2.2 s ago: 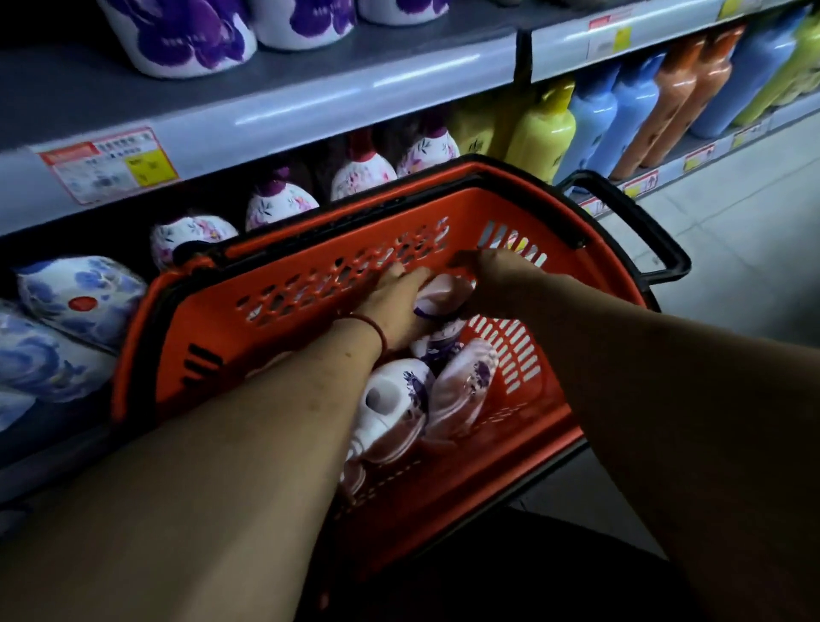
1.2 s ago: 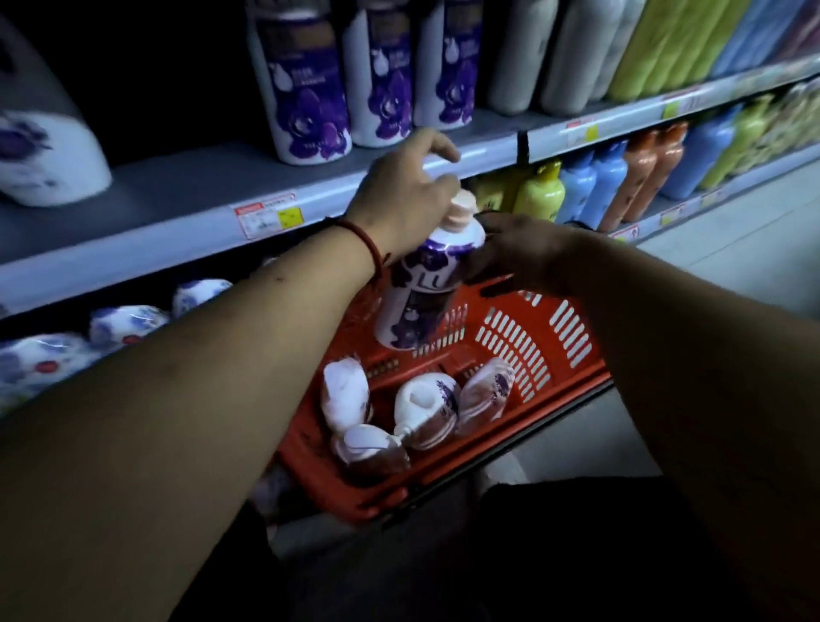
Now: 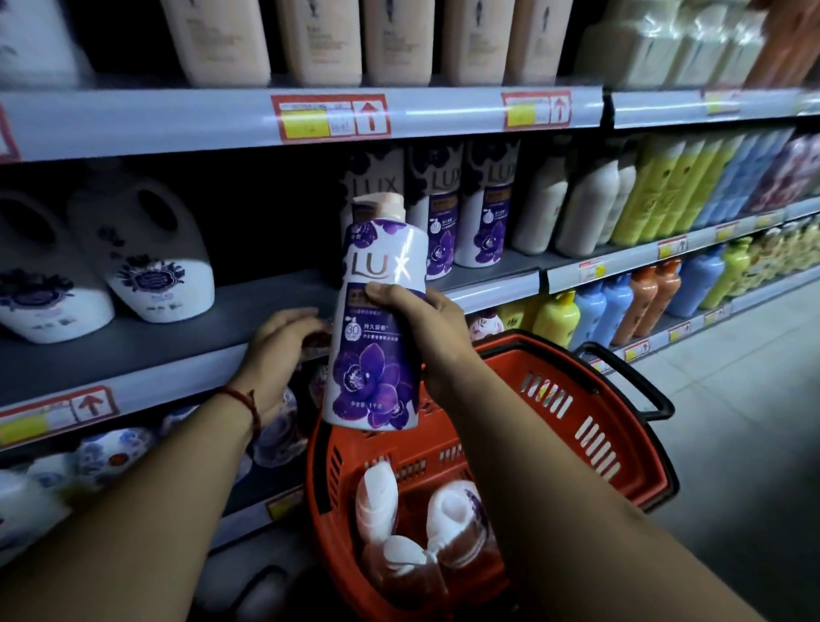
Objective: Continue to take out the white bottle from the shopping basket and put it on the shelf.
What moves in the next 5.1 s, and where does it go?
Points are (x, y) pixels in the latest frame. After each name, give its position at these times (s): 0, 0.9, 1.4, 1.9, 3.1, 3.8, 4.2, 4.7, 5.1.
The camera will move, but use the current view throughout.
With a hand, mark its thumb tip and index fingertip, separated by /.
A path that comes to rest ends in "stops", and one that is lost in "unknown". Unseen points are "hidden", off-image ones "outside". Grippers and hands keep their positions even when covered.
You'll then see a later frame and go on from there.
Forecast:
purple and white LUX pump bottle: (375, 318) (338, 276) (312, 249) (304, 238) stops
left hand: (322, 318)/(325, 312) (343, 321)/(345, 314) (324, 279)/(315, 273) (315, 271)/(299, 258) (286, 296)/(276, 272) (327, 330)/(307, 286) (392, 427)/(380, 364) (434, 545)/(434, 508) (444, 549)/(431, 542)
right hand: (371, 299)/(381, 295) (338, 255)/(335, 260) (329, 288)/(329, 257) (319, 282)/(330, 233) (328, 299)/(336, 267) (335, 315)/(352, 276) (442, 438)/(448, 377) (483, 545)/(468, 492) (484, 533)/(472, 480)

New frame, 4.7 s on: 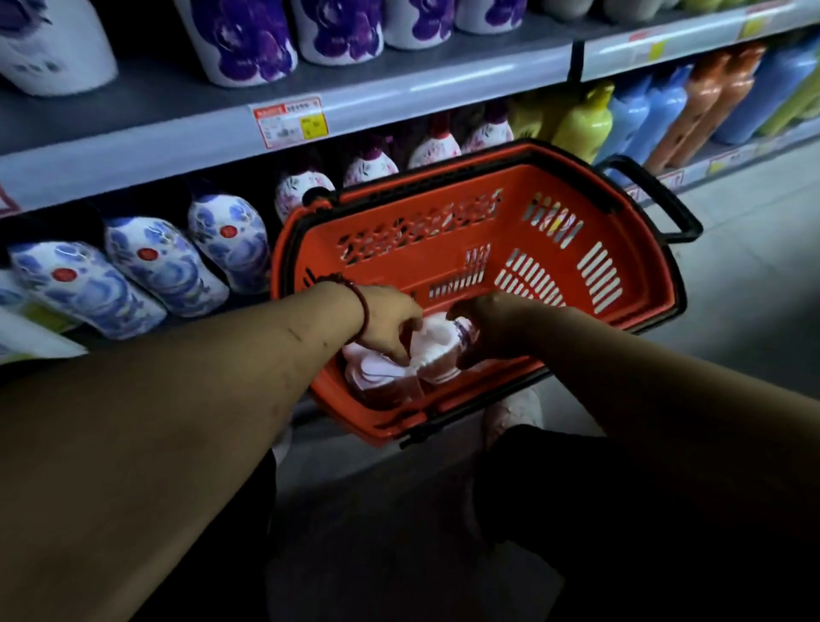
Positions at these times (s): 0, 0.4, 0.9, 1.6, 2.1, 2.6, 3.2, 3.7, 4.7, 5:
white pump bottle with purple label: (438, 346) (438, 346) (442, 318) (423, 290) (418, 204) (375, 132) (105, 109) outside outside outside
left hand: (412, 360)/(415, 329) (424, 366)/(412, 361) (411, 302)/(414, 316) (421, 226)/(426, 229) (393, 220)/(391, 195) (351, 174)/(367, 172) (95, 237)/(122, 183) outside outside outside
right hand: (462, 360)/(452, 315) (465, 351)/(458, 306) (484, 336)/(481, 303) (449, 282)/(443, 268) (453, 152)/(448, 176) (412, 121)/(409, 123) (95, 161)/(106, 142) outside outside outside

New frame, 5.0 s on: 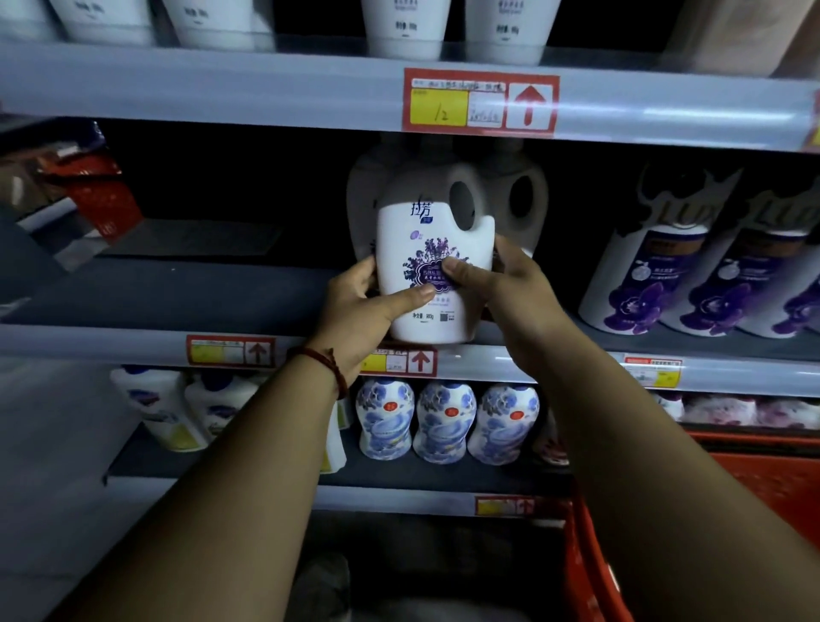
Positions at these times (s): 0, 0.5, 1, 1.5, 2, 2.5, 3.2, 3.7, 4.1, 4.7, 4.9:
white pump bottle with purple label: (433, 253) (344, 246) (321, 236) (318, 234) (313, 228) (309, 224) (309, 217) (290, 209) stops
left hand: (432, 294)/(416, 263) (336, 295)/(315, 253) (307, 285)/(285, 244) (282, 292)/(268, 255) (275, 289)/(266, 251) (261, 268)/(269, 260) (279, 249)/(285, 244) (282, 306)/(238, 259) (420, 430)/(384, 337) (678, 571)/(674, 474) (692, 584)/(698, 529)
right hand: (447, 264)/(453, 246) (347, 270)/(363, 241) (330, 291)/(346, 250) (353, 301)/(334, 276) (320, 309)/(315, 277) (312, 300)/(309, 278) (309, 293)/(309, 268) (341, 309)/(350, 260) (464, 406)/(491, 319) outside/(768, 536) outside/(723, 567)

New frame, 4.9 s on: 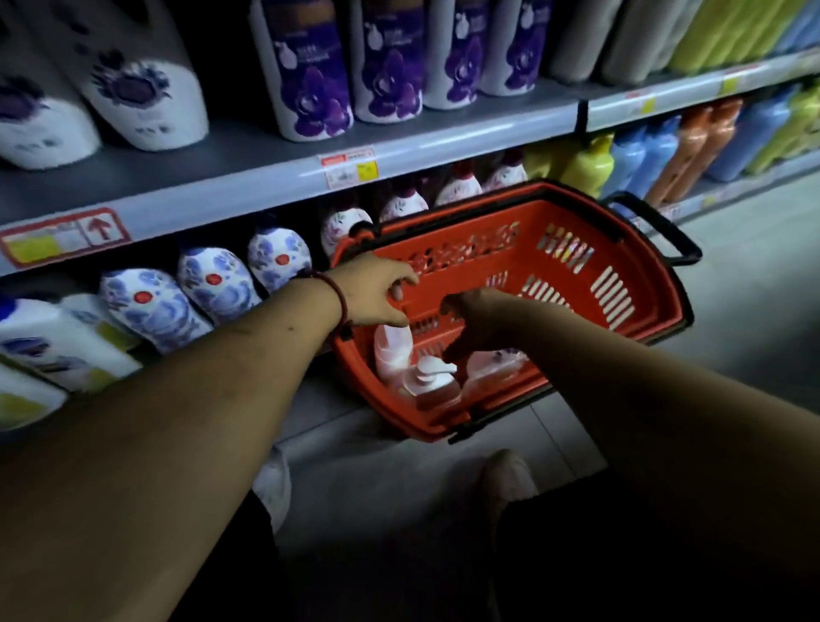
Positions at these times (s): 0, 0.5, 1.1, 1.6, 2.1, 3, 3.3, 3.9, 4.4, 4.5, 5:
white pump bottle with red rose label: (429, 385) (429, 385) (456, 306) (481, 236) (360, 198) (65, 144) outside outside outside outside outside
left hand: (405, 322)/(414, 284) (435, 378)/(442, 365) (478, 245)/(468, 256) (428, 189)/(451, 148) (348, 258)/(344, 210) (84, 204)/(101, 183) outside/(14, 163) outside outside outside outside
right hand: (447, 357)/(444, 305) (486, 376)/(476, 351) (465, 321)/(476, 315) (512, 185)/(510, 205) (401, 123)/(400, 133) (128, 198)/(86, 91) (43, 182)/(6, 71) outside outside outside outside

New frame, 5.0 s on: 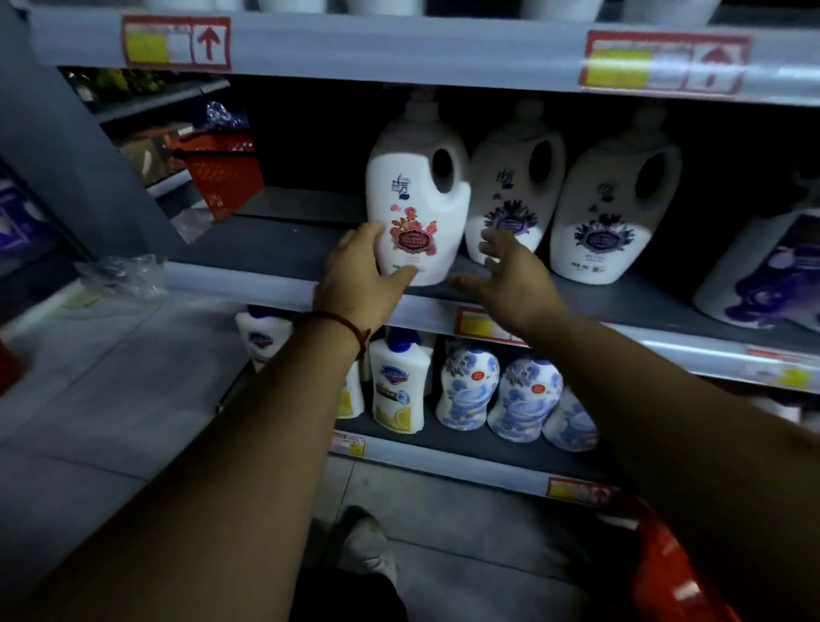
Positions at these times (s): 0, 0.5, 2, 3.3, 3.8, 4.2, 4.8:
white pump bottle with red rose label: (700, 562) (700, 562) (781, 592) (785, 409) (641, 294) (564, 236) (532, 209)
left hand: (413, 269)/(388, 228) (631, 463)/(620, 374) outside (751, 430)/(743, 385) (635, 304)/(619, 290) (536, 279)/(525, 236) (500, 257)/(465, 196)
right hand: (448, 277)/(480, 235) (695, 451)/(694, 363) outside/(785, 566) outside (633, 335)/(626, 347) (571, 262)/(579, 280) (526, 253)/(532, 240)

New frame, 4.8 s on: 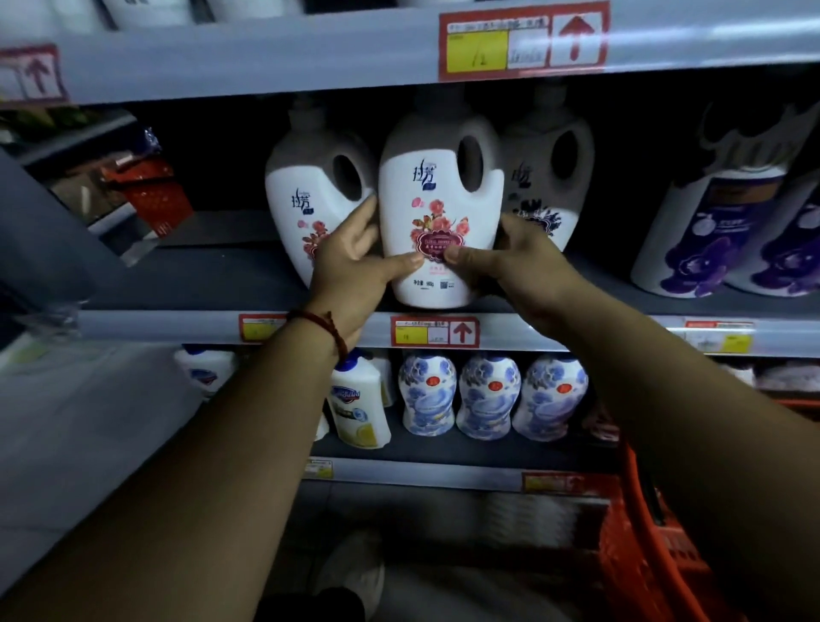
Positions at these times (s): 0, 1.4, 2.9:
left hand: (420, 264)/(378, 202) (402, 261)/(368, 222) (563, 347)/(533, 283)
right hand: (446, 256)/(456, 239) (451, 266)/(465, 225) (590, 336)/(611, 259)

